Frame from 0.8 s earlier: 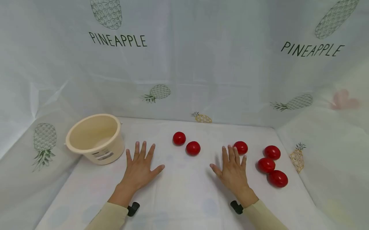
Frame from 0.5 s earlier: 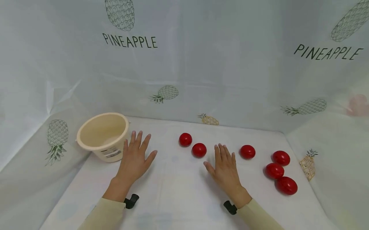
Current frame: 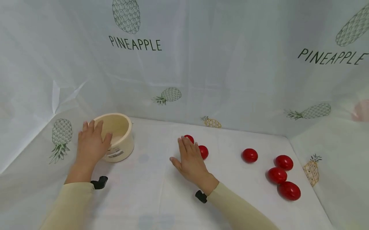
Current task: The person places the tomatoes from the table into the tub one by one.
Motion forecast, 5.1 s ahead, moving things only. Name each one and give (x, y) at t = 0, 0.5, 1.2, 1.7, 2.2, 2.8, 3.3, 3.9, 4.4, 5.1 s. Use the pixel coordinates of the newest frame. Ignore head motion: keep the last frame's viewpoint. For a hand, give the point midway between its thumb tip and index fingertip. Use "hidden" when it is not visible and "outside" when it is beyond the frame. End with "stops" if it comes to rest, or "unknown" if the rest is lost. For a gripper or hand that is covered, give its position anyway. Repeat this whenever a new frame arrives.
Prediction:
cream plastic tub: (114, 137) (113, 137) (141, 148) (168, 159) (202, 172) (214, 174) (188, 168) (184, 167) stops
red tomato: (202, 152) (202, 152) (202, 152) (202, 152) (202, 152) (202, 152) (202, 152) (202, 152) (206, 149) (210, 153)
left hand: (104, 127) (91, 128) (124, 137) (153, 149) (188, 163) (201, 166) (175, 158) (167, 156) stops
right hand: (176, 150) (152, 154) (167, 140) (186, 146) (219, 160) (229, 159) (205, 154) (222, 149) (206, 152) (213, 155)

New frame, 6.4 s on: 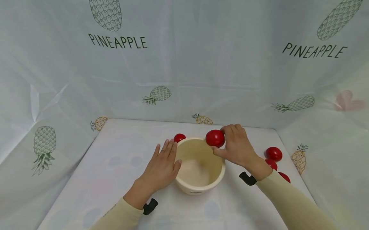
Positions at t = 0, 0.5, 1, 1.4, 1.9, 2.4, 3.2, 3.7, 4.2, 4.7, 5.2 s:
red tomato: (215, 139) (193, 159) (192, 158) (191, 157) (198, 160) stops
red tomato: (242, 148) (242, 148) (242, 148) (242, 148) (242, 148) (241, 149) (240, 149) (238, 147) (235, 145) (230, 141) (224, 134)
right hand: (220, 141) (197, 162) (195, 163) (194, 163) (197, 154) (236, 134) (246, 153) (244, 150) (240, 148) (235, 144) (229, 137)

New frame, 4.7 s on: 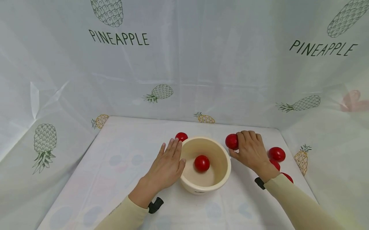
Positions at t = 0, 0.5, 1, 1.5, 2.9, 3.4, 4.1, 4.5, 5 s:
red tomato: (233, 141) (228, 135) (210, 144) (198, 152) (191, 168) stops
red tomato: (287, 178) (287, 178) (287, 178) (287, 178) (287, 178) (287, 178) (280, 180) (281, 181) (281, 170)
right hand: (238, 144) (232, 137) (212, 146) (199, 154) (195, 155) (235, 148) (287, 184) (291, 191) (289, 180)

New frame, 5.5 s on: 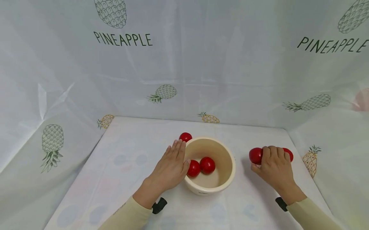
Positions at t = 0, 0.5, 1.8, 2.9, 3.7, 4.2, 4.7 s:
red tomato: (258, 156) (238, 146) (204, 158) (201, 163) (201, 182) stops
red tomato: (280, 170) (280, 170) (280, 170) (280, 170) (280, 170) (284, 177) (286, 180)
right hand: (265, 159) (242, 149) (206, 160) (204, 164) (221, 149) (266, 159) (291, 183)

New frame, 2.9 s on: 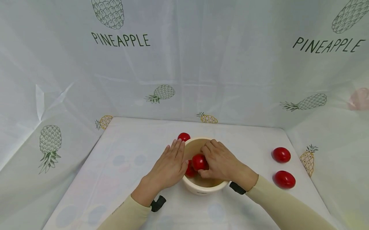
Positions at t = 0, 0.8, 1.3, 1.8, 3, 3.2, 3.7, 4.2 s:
red tomato: (199, 162) (199, 181) stops
red tomato: (285, 180) (285, 180) (284, 179) (283, 179) (245, 152) (240, 149) (240, 145) (220, 147)
right hand: (202, 164) (218, 149) (263, 158) (288, 182) (251, 153) (247, 152) (245, 147) (224, 149)

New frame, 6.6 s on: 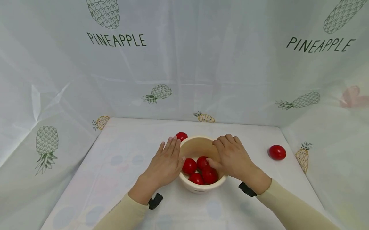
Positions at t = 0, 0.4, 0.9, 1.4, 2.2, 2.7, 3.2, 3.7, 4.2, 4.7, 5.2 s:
red tomato: (277, 152) (277, 152) (277, 152) (277, 152) (277, 151) (268, 145) (253, 137) (237, 134) (219, 136) (203, 149) (200, 154)
right hand: (213, 153) (238, 140) (267, 139) (284, 152) (283, 158) (274, 151) (259, 140) (243, 136) (222, 138) (206, 151) (202, 156)

